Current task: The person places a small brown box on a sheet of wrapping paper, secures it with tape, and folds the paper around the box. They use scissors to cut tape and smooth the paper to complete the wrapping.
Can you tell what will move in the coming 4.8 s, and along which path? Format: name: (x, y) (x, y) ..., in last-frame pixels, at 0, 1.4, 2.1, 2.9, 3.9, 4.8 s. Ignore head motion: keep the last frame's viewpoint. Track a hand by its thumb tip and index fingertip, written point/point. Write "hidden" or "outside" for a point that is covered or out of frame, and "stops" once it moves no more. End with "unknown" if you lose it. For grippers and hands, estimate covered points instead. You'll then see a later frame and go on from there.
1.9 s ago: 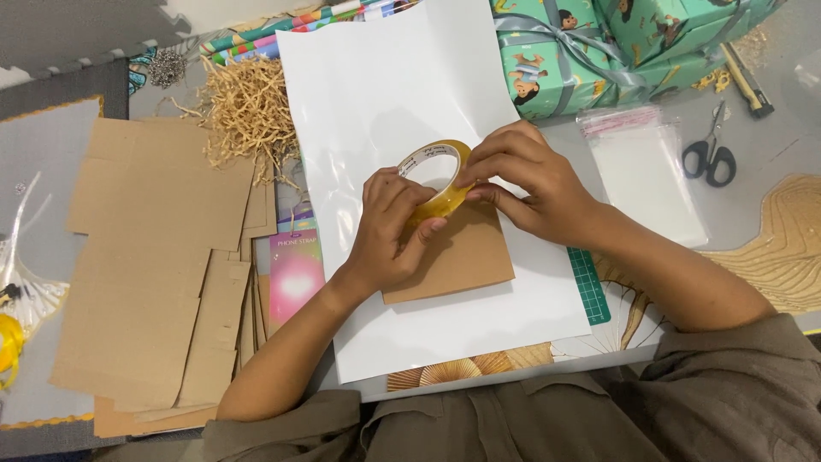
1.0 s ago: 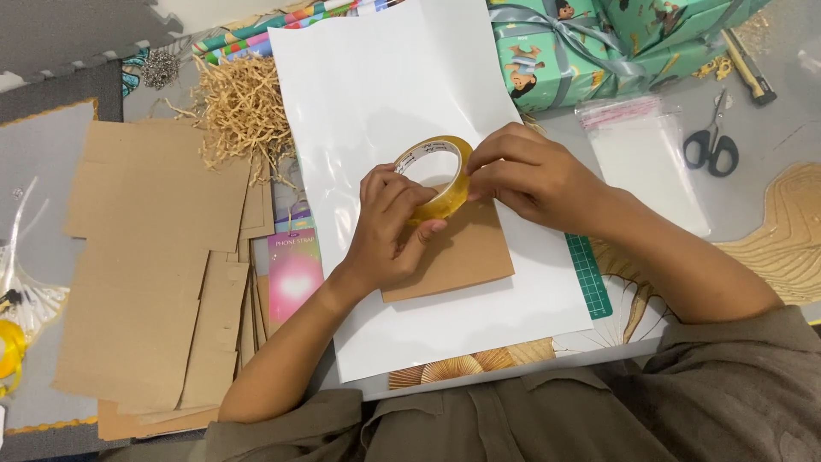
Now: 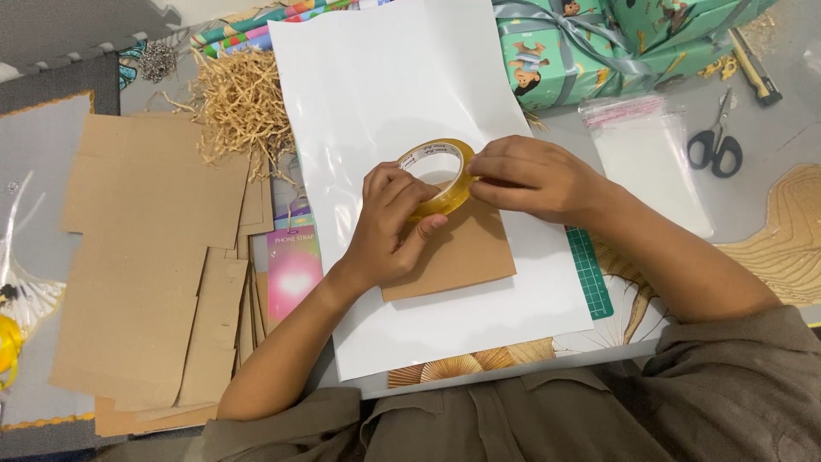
left hand: (442, 217)/(441, 198) (444, 218)/(443, 200) (440, 214)/(441, 200) (448, 220)/(444, 204) (439, 211)/(442, 203) (435, 204)/(434, 169)
right hand: (476, 184)/(467, 187) (470, 186)/(476, 189) (472, 195)/(472, 186) (464, 193)/(471, 185) (474, 184)/(469, 189) (485, 172)/(486, 181)

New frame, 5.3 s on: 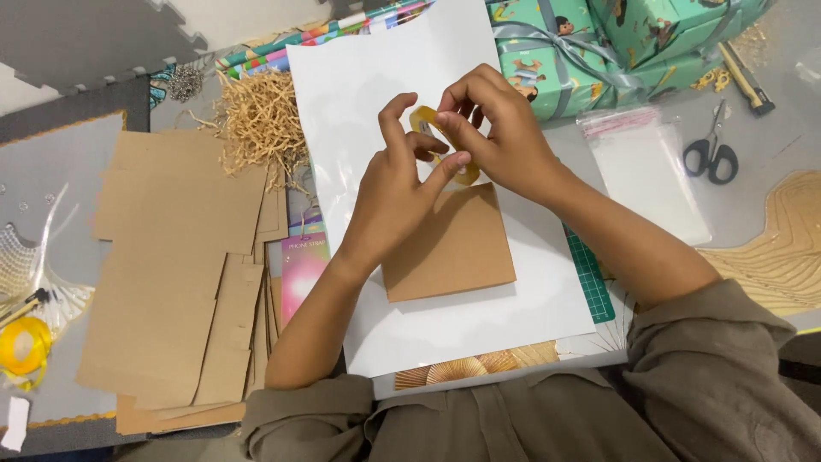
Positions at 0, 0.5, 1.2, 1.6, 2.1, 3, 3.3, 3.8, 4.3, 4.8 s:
roll of clear yellowish tape: (444, 145) (430, 134) (444, 146) (447, 149) (440, 149) (445, 147) (441, 151) (442, 151) (446, 151) (446, 145)
black-handled scissors: (711, 148) (711, 148) (711, 148) (711, 148) (711, 137) (674, 144) (502, 126) (497, 123) (496, 123) (614, 122)
left hand: (469, 158)/(420, 104) (447, 152)/(436, 117) (447, 142)/(436, 125) (448, 139)/(457, 122) (449, 144)/(455, 119) (450, 138)/(453, 111) (447, 140)/(448, 116) (450, 141)/(450, 115) (454, 144)/(454, 120) (455, 144)/(446, 97)
right hand: (441, 116)/(442, 117) (444, 124)/(441, 128) (450, 100)/(448, 103) (532, 70)/(558, 30) (689, 149)/(711, 159) (691, 148)/(710, 86) (524, 179)/(515, 112) (516, 144)/(502, 109) (515, 142)/(499, 111) (632, 142)/(601, 114)

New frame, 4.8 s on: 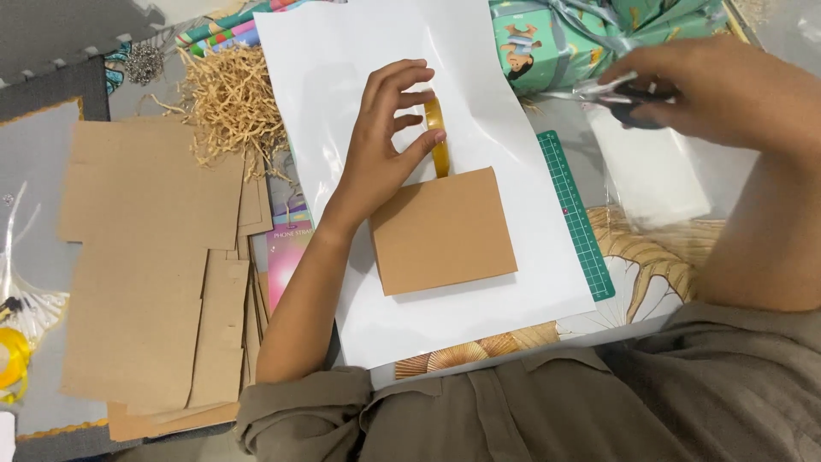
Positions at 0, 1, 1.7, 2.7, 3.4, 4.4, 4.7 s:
roll of clear yellowish tape: (436, 136) (532, 124) (636, 126) (625, 132) stops
black-handled scissors: (613, 99) (672, 151) stops
small brown cardboard box: (443, 231) (443, 231) (443, 231) (421, 198) (421, 188) stops
green cartoon wrapping paper sheet with white back: (423, 167) (423, 167) (423, 167) (423, 177) (417, 172) (438, 163) (435, 152)
left hand: (445, 130)/(434, 79) (472, 185)/(389, 105) (315, 336)/(165, 111) (429, 261)/(417, 199) (336, 203)/(353, 155) (400, 193)/(360, 112) (402, 398)/(354, 265)
right hand: (631, 119)/(599, 90) (539, 186)/(535, 147) (533, 164)/(553, 132) (492, 348)/(475, 324) (459, 206)/(461, 202) (486, 178)/(468, 168) (493, 180)/(485, 178)

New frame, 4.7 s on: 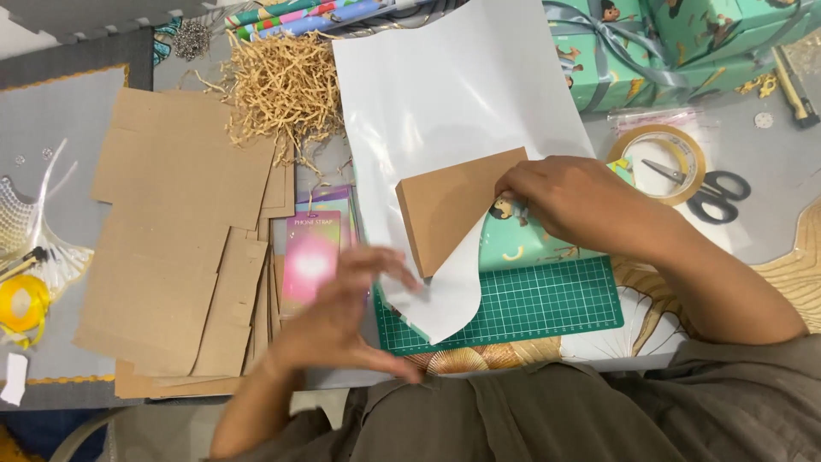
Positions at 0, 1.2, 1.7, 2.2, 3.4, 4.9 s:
green cartoon wrapping paper sheet with white back: (464, 160) (471, 184) (472, 171) (466, 166) (446, 185) (455, 182)
left hand: (402, 397)/(376, 263) (331, 249)/(246, 202) (457, 223)/(428, 145) (455, 213)/(411, 126) (453, 206)/(432, 139) (456, 215)/(456, 182)
right hand: (518, 195)/(510, 192) (491, 185)/(499, 179) (489, 198)/(499, 186) (488, 200)/(486, 163) (453, 140)/(456, 144) (470, 190)/(487, 195)

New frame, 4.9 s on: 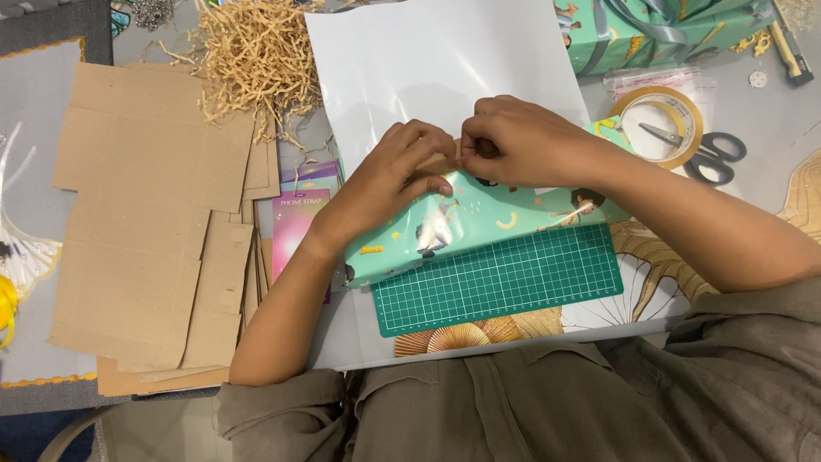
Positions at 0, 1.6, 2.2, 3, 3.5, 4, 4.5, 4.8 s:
small brown cardboard box: (444, 164) (444, 164) (471, 171) (494, 158) (503, 195) (512, 230) (546, 225) (549, 212)
green cartoon wrapping paper sheet with white back: (462, 148) (467, 144) (462, 160) (469, 176) (474, 227) (498, 208) (507, 266) (520, 260)
left hand: (455, 189)/(454, 154) (445, 187)/(437, 170) (438, 206)/(455, 187) (430, 238)/(439, 229) (467, 257)/(396, 205) (446, 209)/(462, 165) (464, 249)/(490, 222) (461, 226)/(502, 194)

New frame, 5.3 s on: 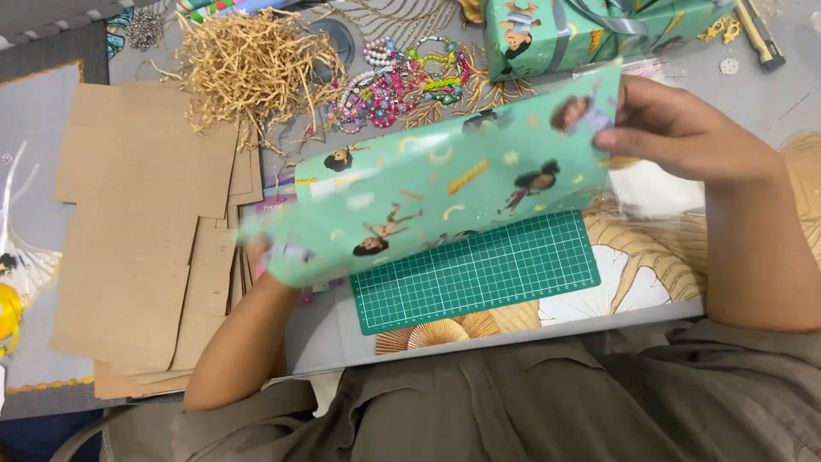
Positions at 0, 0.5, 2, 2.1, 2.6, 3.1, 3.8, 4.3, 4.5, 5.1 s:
green cartoon wrapping paper sheet with white back: (443, 180) (451, 165) (458, 149) (455, 150) (456, 168) (451, 185) (452, 189) (444, 190) (441, 194) (447, 186)
left hand: (389, 209)/(422, 182) (319, 218)/(310, 164) (452, 138)/(412, 91) (452, 139)/(413, 94) (443, 151)/(404, 97) (421, 158)/(391, 137) (404, 160)/(393, 145) (400, 154)/(393, 119) (389, 150)/(378, 106) (452, 224)/(439, 156)
right hand: (604, 154)/(580, 144) (589, 125)/(573, 89) (604, 185)/(589, 37) (611, 181)/(591, 43) (598, 207)/(603, 207) (522, 177)/(522, 130) (492, 121)/(494, 97) (473, 230)/(433, 141) (477, 228)/(437, 141) (527, 178)/(547, 73)

